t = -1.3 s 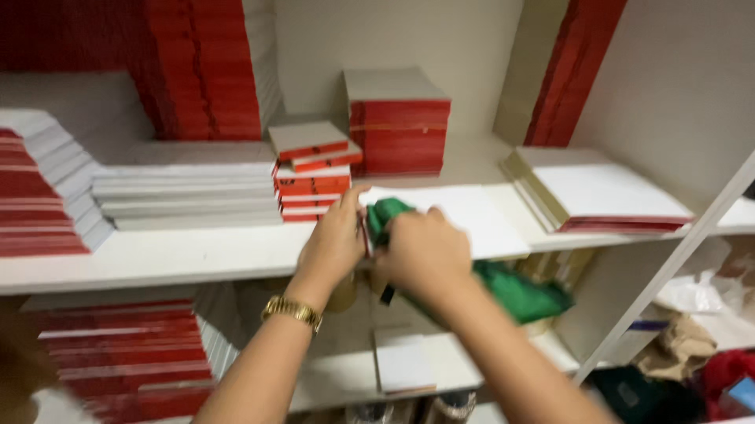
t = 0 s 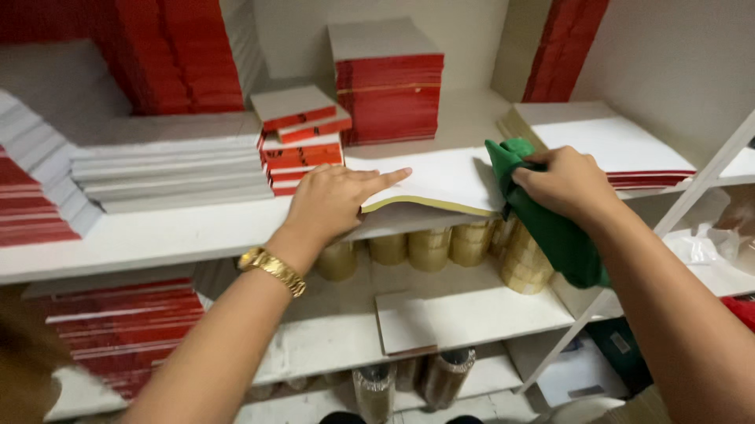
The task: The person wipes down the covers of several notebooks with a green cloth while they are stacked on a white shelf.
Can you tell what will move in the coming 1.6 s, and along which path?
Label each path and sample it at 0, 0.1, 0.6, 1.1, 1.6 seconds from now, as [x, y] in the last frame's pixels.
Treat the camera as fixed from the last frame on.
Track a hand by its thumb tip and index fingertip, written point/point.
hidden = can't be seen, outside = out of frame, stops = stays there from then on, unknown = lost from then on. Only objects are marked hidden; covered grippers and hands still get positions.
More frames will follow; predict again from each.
green cloth: [545, 214] [557, 217] [497, 176] [464, 191] [463, 191]
white notebook with red spine: [431, 183] [441, 179] outside [393, 48] [392, 45]
left hand: [345, 210]/[408, 178] [348, 199]/[416, 170] [366, 4]/[357, 16] [369, 44]/[377, 92] [400, 81]/[424, 50]
right hand: [523, 182]/[519, 174] [544, 175]/[530, 172] [506, 138]/[506, 132] [461, 158]/[456, 151] [461, 162]/[459, 154]

